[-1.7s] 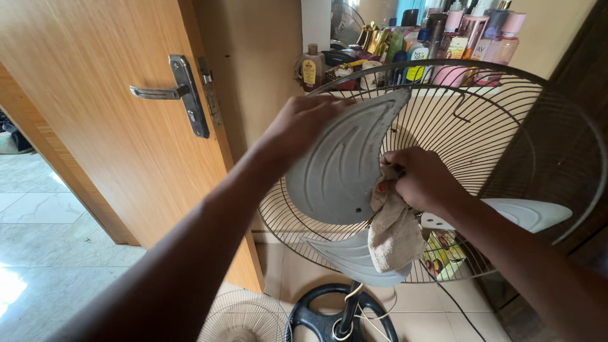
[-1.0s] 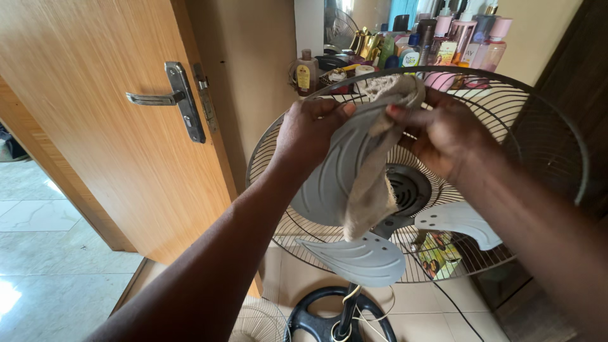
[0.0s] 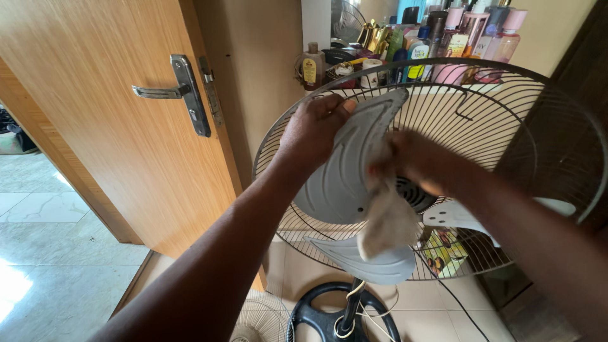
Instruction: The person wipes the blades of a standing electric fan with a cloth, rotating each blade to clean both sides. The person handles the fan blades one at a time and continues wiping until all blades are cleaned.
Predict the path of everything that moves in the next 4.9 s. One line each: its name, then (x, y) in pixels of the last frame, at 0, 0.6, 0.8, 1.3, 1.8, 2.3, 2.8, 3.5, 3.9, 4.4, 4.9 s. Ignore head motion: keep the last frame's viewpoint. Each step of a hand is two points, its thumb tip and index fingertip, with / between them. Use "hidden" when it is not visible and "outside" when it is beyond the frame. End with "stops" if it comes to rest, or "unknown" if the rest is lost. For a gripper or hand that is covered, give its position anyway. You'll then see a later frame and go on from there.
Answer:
beige cleaning cloth: (388, 217) (382, 211) (391, 233) (379, 191) (386, 194) (391, 191) (404, 194) hidden hidden (324, 272) (332, 259)
standing fan with grey blades: (347, 176) (345, 178) (346, 182) (343, 178) (344, 178) (347, 182) (352, 183) (353, 185) (355, 193) (349, 190) (348, 171)
left hand: (353, 103)/(342, 120) (354, 108)/(343, 124) (351, 111)/(337, 124) (342, 112)/(340, 120) (352, 115)/(358, 131) (352, 121)/(364, 129) (348, 120)/(354, 135) (355, 119)/(338, 155) (297, 147)/(348, 169) (294, 223)/(331, 233) (327, 212)/(330, 214)
right hand: (371, 168)/(372, 165) (374, 138)/(369, 128) (369, 188)/(367, 179) (377, 117)/(378, 117) (384, 129)/(369, 122) (383, 117)/(388, 100) (377, 112)/(382, 107) (377, 107)/(391, 110) (372, 114)/(381, 111) (374, 111)/(372, 111) (382, 97)/(393, 102)

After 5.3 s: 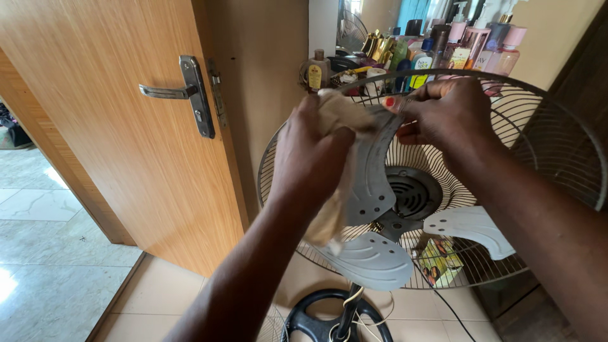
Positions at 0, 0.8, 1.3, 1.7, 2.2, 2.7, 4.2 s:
beige cleaning cloth: (337, 152) (348, 177) (330, 181) (321, 207) (320, 224) (321, 227) (366, 249)
standing fan with grey blades: (366, 181) (375, 181) (363, 172) (354, 172) (353, 173) (352, 175) (351, 166)
left hand: (341, 132)/(330, 112) (365, 119)/(361, 107) (321, 141)/(314, 126) (304, 173)/(295, 166) (306, 196)/(301, 192) (309, 207)/(306, 197) (359, 217)/(350, 216)
right hand: (389, 103)/(400, 107) (397, 97)/(396, 105) (392, 97)/(394, 104) (390, 100)/(392, 106) (389, 101)/(393, 107) (392, 98)/(396, 105) (403, 89)/(407, 102)

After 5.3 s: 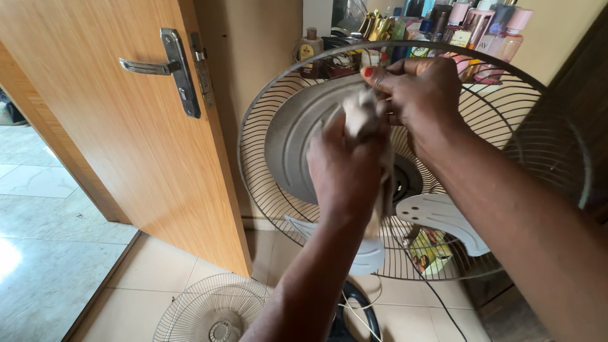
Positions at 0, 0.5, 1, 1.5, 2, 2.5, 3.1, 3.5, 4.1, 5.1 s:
beige cleaning cloth: (364, 119) (372, 74) (344, 121) (387, 132) (387, 124) (391, 118) (380, 132) (369, 181) (352, 184) (355, 161)
standing fan with grey blades: (296, 152) (287, 144) (312, 164) (335, 157) (342, 165) (340, 162) (338, 168) (335, 168) (317, 155) (347, 169)
left hand: (379, 131)/(362, 124) (360, 97)/(357, 58) (364, 70)/(347, 63) (354, 81)/(352, 72) (369, 84)/(362, 83) (364, 85)/(358, 78) (362, 87)/(359, 76) (357, 85)/(355, 80) (332, 86)/(332, 76) (344, 93)/(346, 85)
right hand: (367, 71)/(374, 83) (383, 64)/(374, 76) (358, 93)/(354, 77) (417, 99)/(412, 90) (374, 133)/(365, 122) (379, 145)/(369, 126) (361, 145)/(365, 121) (371, 197)/(367, 188) (356, 183)/(352, 179) (345, 156)/(340, 143)

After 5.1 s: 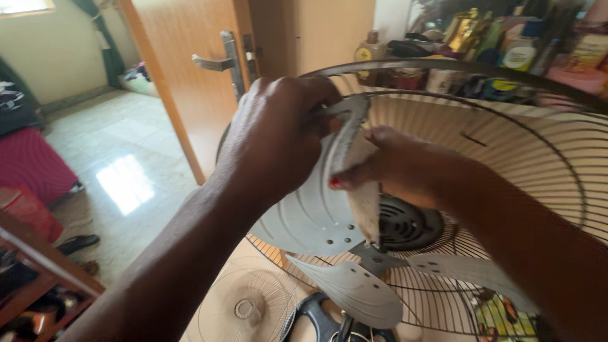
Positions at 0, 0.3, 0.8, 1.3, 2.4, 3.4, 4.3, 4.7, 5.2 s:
beige cleaning cloth: (364, 195) (359, 275) (358, 205) (360, 225) (377, 216) (340, 179) (361, 215) (351, 249) (369, 221)
standing fan with grey blades: (313, 209) (314, 202) (313, 180) (309, 194) (307, 192) (301, 200) (302, 202) (307, 199) (304, 197)
left hand: (332, 118)/(339, 107) (337, 119)/(335, 107) (353, 107)/(352, 96) (327, 114)/(314, 119) (316, 113)/(297, 121) (316, 112)/(293, 92) (322, 111)/(303, 84) (313, 115)/(308, 116) (307, 116)/(297, 129)
right hand: (343, 187)/(360, 168) (360, 238)/(366, 220) (336, 186)/(334, 176) (422, 249)/(395, 233) (404, 228)/(383, 222) (333, 172)/(312, 165) (339, 200)/(326, 187) (343, 207)/(311, 186) (371, 210)/(349, 209)

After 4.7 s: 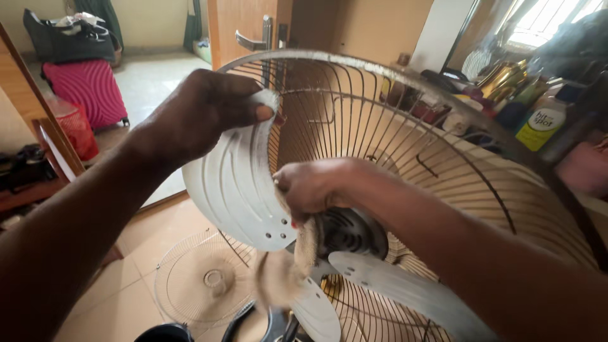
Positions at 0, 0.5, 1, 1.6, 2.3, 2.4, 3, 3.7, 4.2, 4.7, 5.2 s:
beige cleaning cloth: (290, 261) (319, 241) (281, 272) (275, 271) (271, 278) (278, 276) (283, 270) (310, 242) (313, 234) (277, 168) (301, 189)
standing fan with grey blades: (242, 190) (245, 188) (243, 196) (243, 190) (240, 200) (239, 193) (241, 189) (237, 190) (240, 189) (236, 191) (240, 141)
left hand: (270, 113)/(272, 114) (271, 113)/(263, 124) (272, 116)/(267, 123) (271, 105)/(263, 109) (271, 111)/(272, 103) (269, 104)/(274, 104) (269, 111)/(275, 107) (270, 113)/(265, 114) (271, 113)/(273, 103) (274, 117)/(285, 80) (273, 63)/(259, 71)
right hand: (296, 217)/(279, 187) (322, 230)/(308, 223) (315, 241)/(299, 236) (311, 235)/(305, 221) (316, 236)/(311, 224) (317, 236)/(308, 228) (325, 238)/(311, 230) (308, 241)/(278, 216) (306, 227)/(285, 213) (282, 149)/(267, 130) (308, 171)/(293, 157)

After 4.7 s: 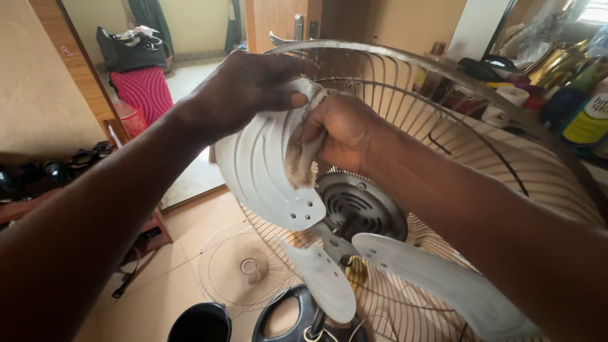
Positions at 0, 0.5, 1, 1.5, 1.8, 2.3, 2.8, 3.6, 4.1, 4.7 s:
beige cleaning cloth: (304, 152) (328, 173) (319, 116) (273, 125) (293, 161) (268, 165) (316, 229) (332, 248) (320, 195) (346, 256)
standing fan with grey blades: (266, 171) (271, 126) (286, 121) (255, 162) (266, 184) (256, 184) (273, 163) (290, 167) (285, 162) (288, 167)
left hand: (301, 102)/(312, 67) (303, 49)/(289, 58) (308, 42)/(303, 57) (269, 73)/(297, 90) (286, 87)/(292, 114) (283, 100)/(311, 129) (295, 90)/(331, 118) (313, 91)/(326, 123) (311, 88)/(324, 111) (308, 93)/(331, 127)
right hand: (309, 134)/(295, 116) (335, 156)/(321, 142) (322, 110)/(314, 104) (279, 118)/(293, 116) (296, 166)/(313, 150) (252, 148)/(305, 132) (309, 208)/(341, 197) (344, 230)/(352, 207) (323, 183)/(343, 173) (348, 240)/(361, 233)

